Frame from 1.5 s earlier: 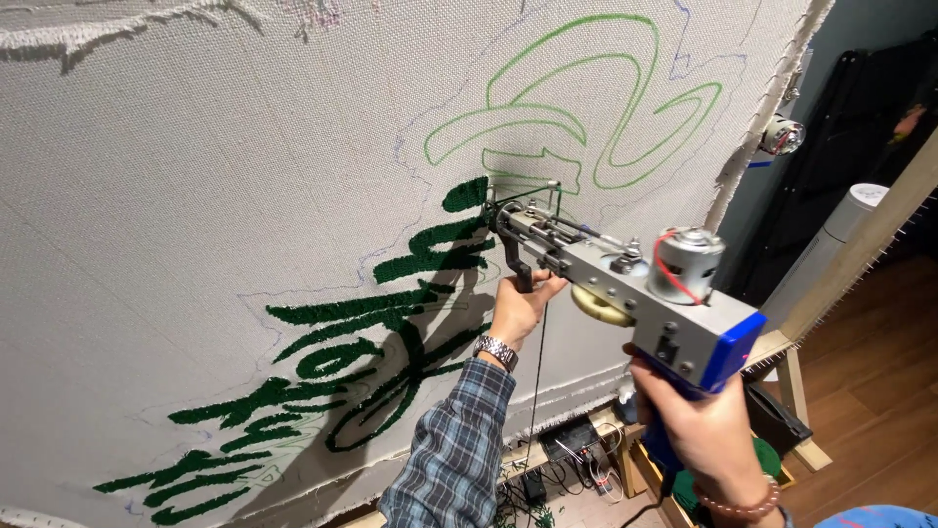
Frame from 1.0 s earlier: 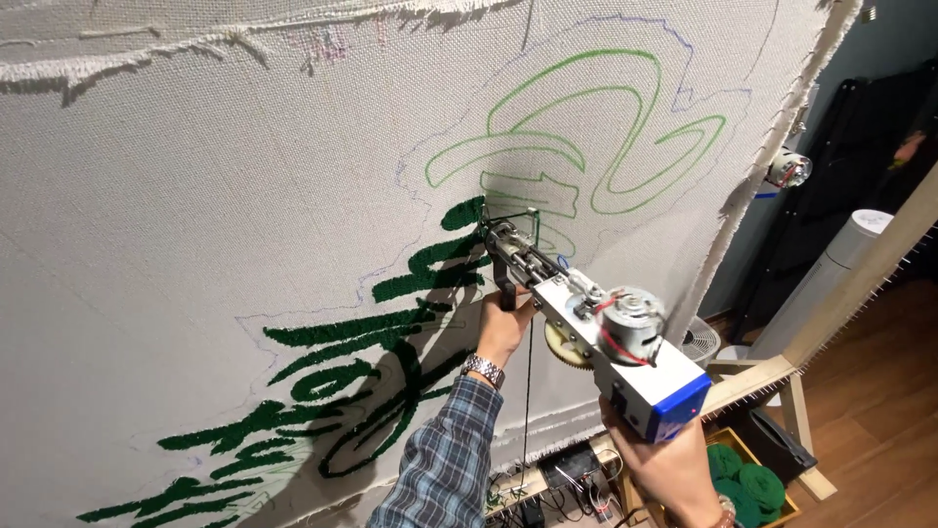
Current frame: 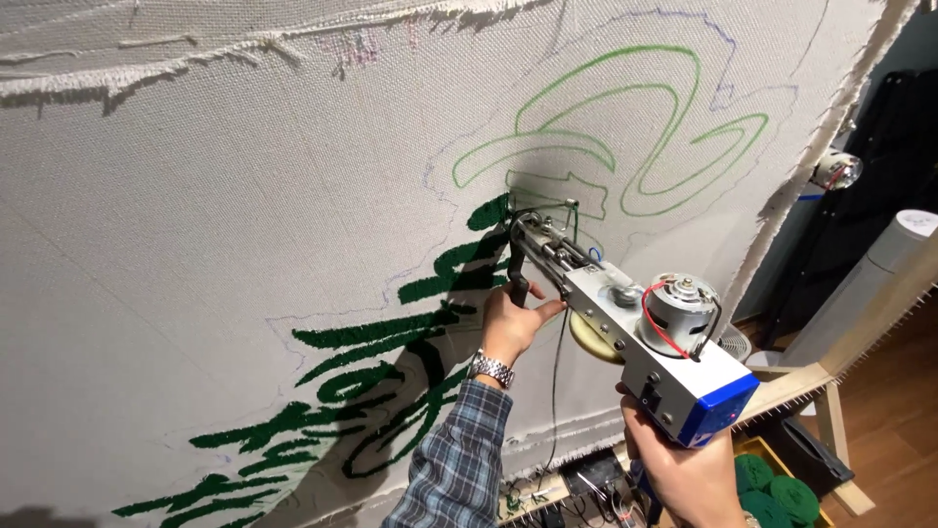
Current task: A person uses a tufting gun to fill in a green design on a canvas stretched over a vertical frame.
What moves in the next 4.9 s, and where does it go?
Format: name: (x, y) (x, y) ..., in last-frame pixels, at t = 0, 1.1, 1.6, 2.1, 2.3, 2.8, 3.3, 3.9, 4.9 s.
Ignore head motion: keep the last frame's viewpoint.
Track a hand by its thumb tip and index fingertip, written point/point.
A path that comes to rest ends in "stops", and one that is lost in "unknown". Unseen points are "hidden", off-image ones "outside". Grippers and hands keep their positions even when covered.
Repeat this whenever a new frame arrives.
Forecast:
silver and blue tufting gun: (638, 330) (686, 330) (826, 382) (774, 389) (754, 379) (733, 359) (693, 341) (743, 359) (667, 316)
dark green yarn strand: (555, 374) (562, 369) (630, 401) (621, 425) (611, 421) (602, 421) (588, 406) (599, 412) (578, 373)
left hand: (564, 301)/(541, 305) (567, 305)/(572, 287) (655, 348)/(658, 350) (643, 373)/(640, 376) (631, 373)/(626, 375) (627, 366)/(623, 361) (616, 336)/(608, 330) (628, 343)/(624, 339) (593, 300)/(579, 293)
right hand: (627, 413)/(642, 377) (678, 420)/(685, 415) (827, 478)/(830, 495) (787, 489)/(767, 470) (769, 479)/(754, 459) (753, 457)/(743, 443) (709, 438)/(718, 403) (761, 449)/(753, 445) (673, 404)/(683, 374)

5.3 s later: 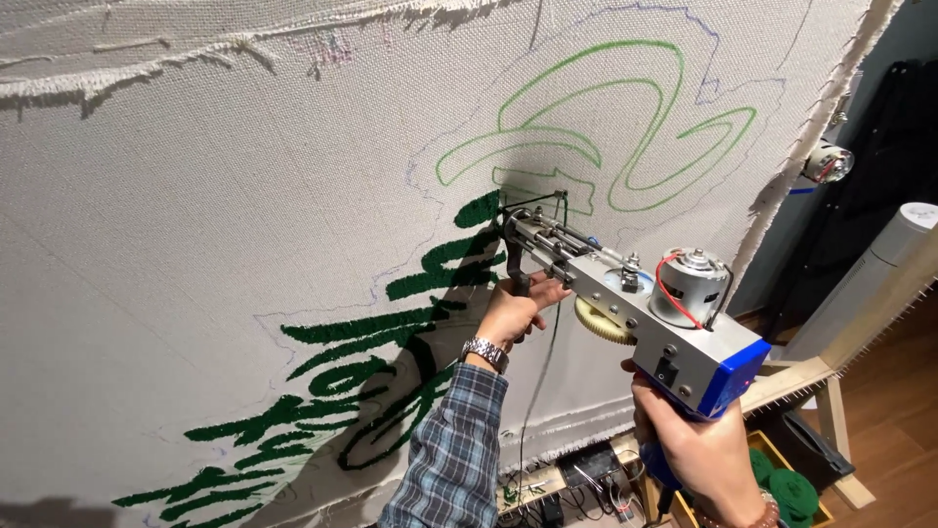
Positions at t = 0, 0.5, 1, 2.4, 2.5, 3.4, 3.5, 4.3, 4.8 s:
silver and blue tufting gun: (645, 311) (649, 305) (650, 290) (630, 426) (603, 446) (263, 497) (283, 502) outside (455, 523)
dark green yarn strand: (548, 359) (528, 356) (532, 347) (523, 439) (520, 475) (799, 431) (855, 422) (741, 410) outside
left hand: (564, 287)/(551, 278) (561, 283)/(557, 268) (565, 275)/(548, 258) (521, 414)/(529, 415) (498, 430)/(506, 431) outside outside outside outside
right hand: (639, 390)/(654, 360) (639, 379)/(634, 374) (638, 372)/(630, 370) (557, 507)/(516, 459) outside/(492, 491) unknown

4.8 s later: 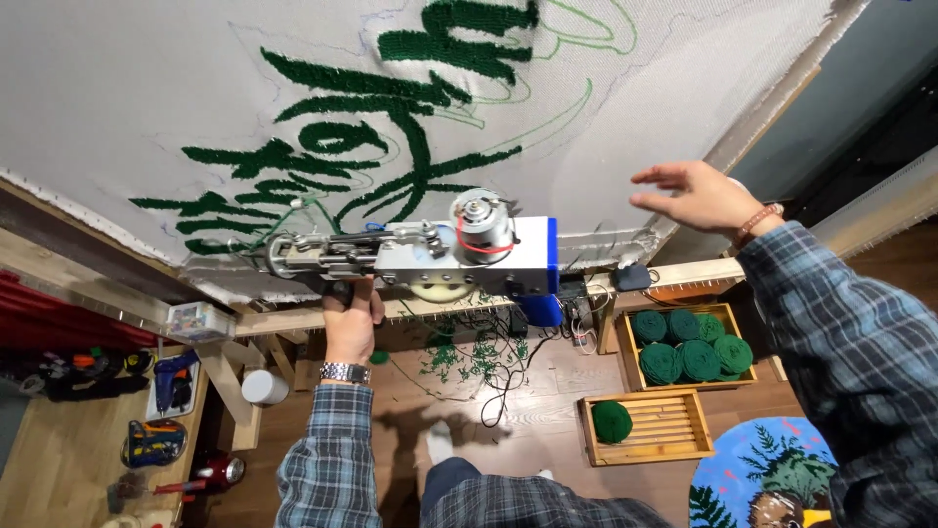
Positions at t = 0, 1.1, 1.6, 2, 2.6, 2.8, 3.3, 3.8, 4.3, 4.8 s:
silver and blue tufting gun: (437, 264) (589, 235) (688, 212) (730, 174) (718, 153) (712, 146) (651, 118) (646, 110) (656, 108) (669, 94)
dark green yarn strand: (440, 396) (470, 264) (535, 234) (565, 212) (567, 206) (568, 196) (552, 175) (553, 165) (555, 154) (554, 184)
left hand: (366, 273)/(376, 291) (486, 207)/(492, 212) (568, 176)/(572, 183) (616, 133)/(611, 139) (609, 121)/(606, 128) (605, 113)/(603, 121) (583, 78)/(575, 79) (583, 75)/(580, 76) (586, 68)/(574, 64) (593, 51)/(577, 46)
right hand: (635, 207)/(627, 185) (588, 299)/(597, 300) (662, 270)/(673, 283) (695, 238)/(708, 249) (683, 208)/(699, 231) (678, 202)/(694, 212) (607, 179)/(615, 182) (598, 165)/(605, 172) (603, 164)/(607, 174) (614, 151)/(618, 159)

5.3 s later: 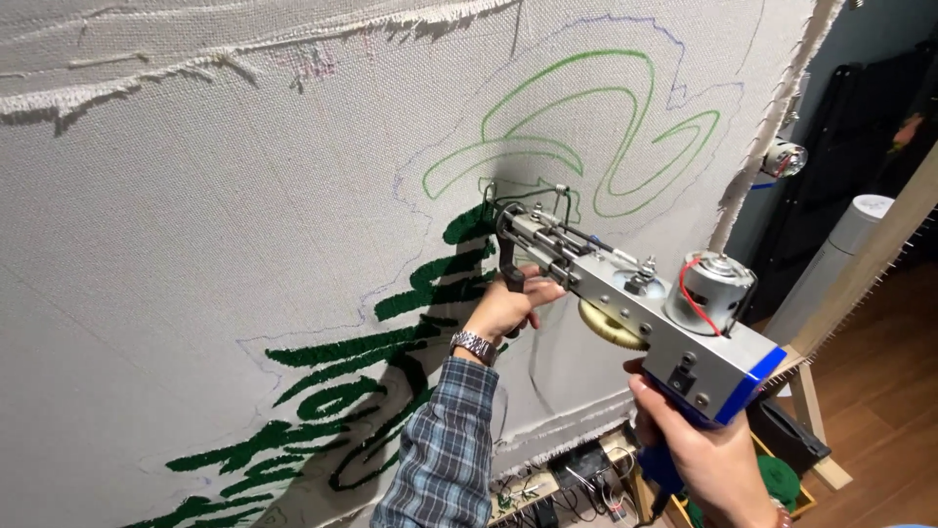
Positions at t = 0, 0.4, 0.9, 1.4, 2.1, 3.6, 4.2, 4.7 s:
silver and blue tufting gun: (649, 312) (718, 344) (729, 365) (701, 354) (625, 310) (661, 306) (742, 353) (706, 358)
dark green yarn strand: (531, 367) (577, 394) (604, 413) (587, 411) (553, 367) (541, 367) (590, 399) (594, 410)
left hand: (561, 288)/(542, 273) (599, 324)/(605, 322) (611, 342)/(613, 337) (599, 345)/(600, 347) (553, 290)/(548, 291) (572, 295)/(560, 278) (618, 343)/(613, 338) (603, 356)/(604, 347)
right hand: (636, 383)/(646, 380) (719, 421)/(732, 437) (739, 450)/(752, 464) (711, 435)/(721, 441) (623, 387)/(628, 367) (653, 382)/(657, 379) (747, 435)/(734, 421) (718, 436)/(728, 444)

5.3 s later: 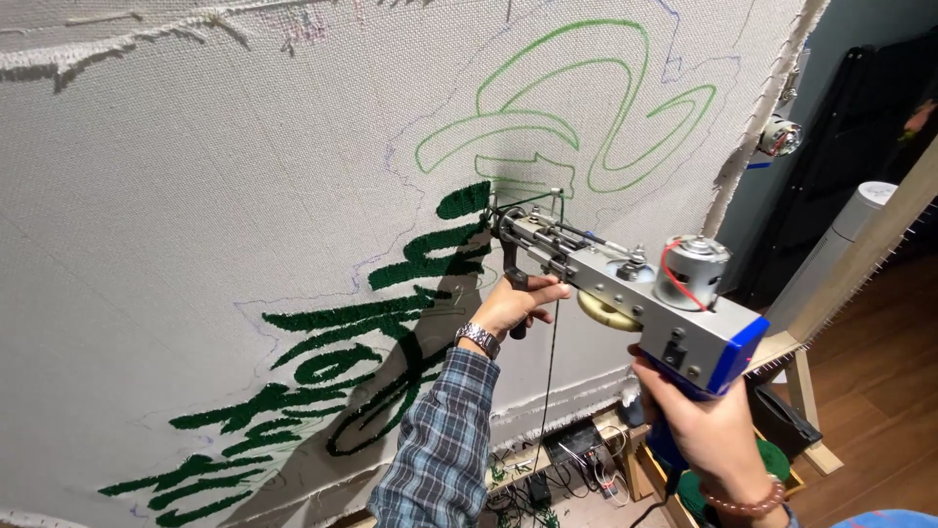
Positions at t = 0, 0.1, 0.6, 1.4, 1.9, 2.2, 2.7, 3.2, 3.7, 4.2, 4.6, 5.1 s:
silver and blue tufting gun: (645, 301) (629, 293) (624, 279) (634, 261) (692, 291) (752, 324) (638, 352) (476, 386) (446, 415) (475, 421) (485, 437) (503, 440)
dark green yarn strand: (553, 359) (543, 347) (538, 337) (529, 325) (550, 352) (585, 367) (507, 439) (442, 498) (435, 520) (441, 517) (448, 503) (459, 484)
left hand: (569, 291)/(564, 286) (561, 282)/(555, 279) (549, 267)/(546, 262) (550, 249)/(539, 241) (580, 284)/(584, 278) (608, 307)/(618, 302) (524, 372)/(527, 371) (418, 459)/(428, 448) (384, 475)/(387, 483) (396, 462)/(398, 469) (405, 471)/(407, 477) (417, 473)/(426, 490)
right hand: (638, 370)/(642, 349) (625, 363)/(627, 346) (610, 348)/(623, 327) (614, 335)/(617, 341) (689, 365)/(709, 386) (759, 389)/(749, 394) (693, 408)/(678, 365) (541, 277)/(527, 238) (483, 256)/(485, 183) (475, 276)/(461, 216) (500, 276)/(482, 219) (515, 297)/(503, 256)

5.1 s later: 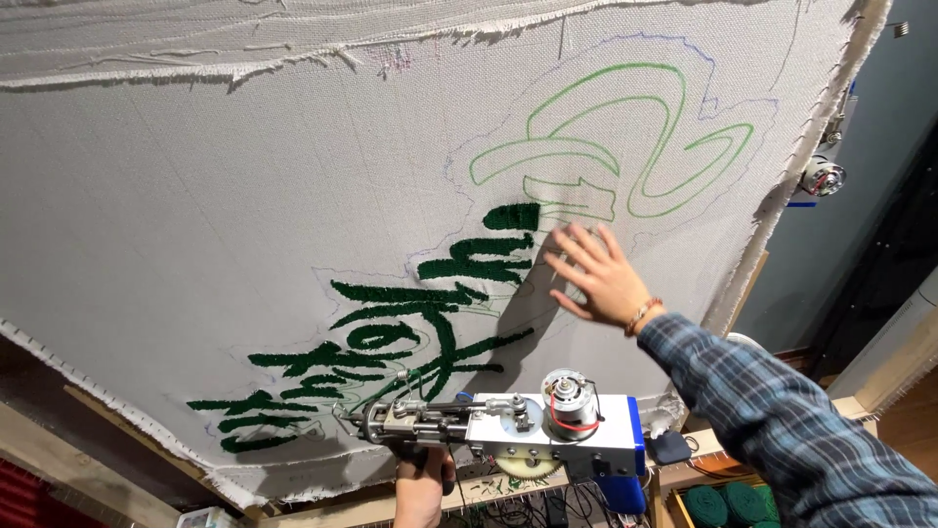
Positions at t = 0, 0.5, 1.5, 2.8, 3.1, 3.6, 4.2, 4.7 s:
silver and blue tufting gun: (525, 431) (574, 418) (320, 457) (627, 359) (676, 357) (714, 339) (723, 348) (692, 403)
dark green yarn strand: (478, 461) (490, 444) (775, 444) (528, 454) (569, 429) (593, 393) (605, 382) (582, 422)
left hand: (442, 445)/(448, 461) (483, 414)/(485, 415) (262, 493)/(272, 513) (534, 376)/(540, 374) (571, 371)/(579, 366) (610, 336)/(600, 325) (622, 331)/(612, 315) (601, 362)/(581, 350)
right hand: (551, 294)/(544, 255) (552, 408)/(550, 395) (869, 378)/(872, 389) (656, 403)/(667, 413) (700, 410)/(712, 423) (727, 405)/(737, 403) (719, 415)/(733, 417) (695, 462)/(699, 476)

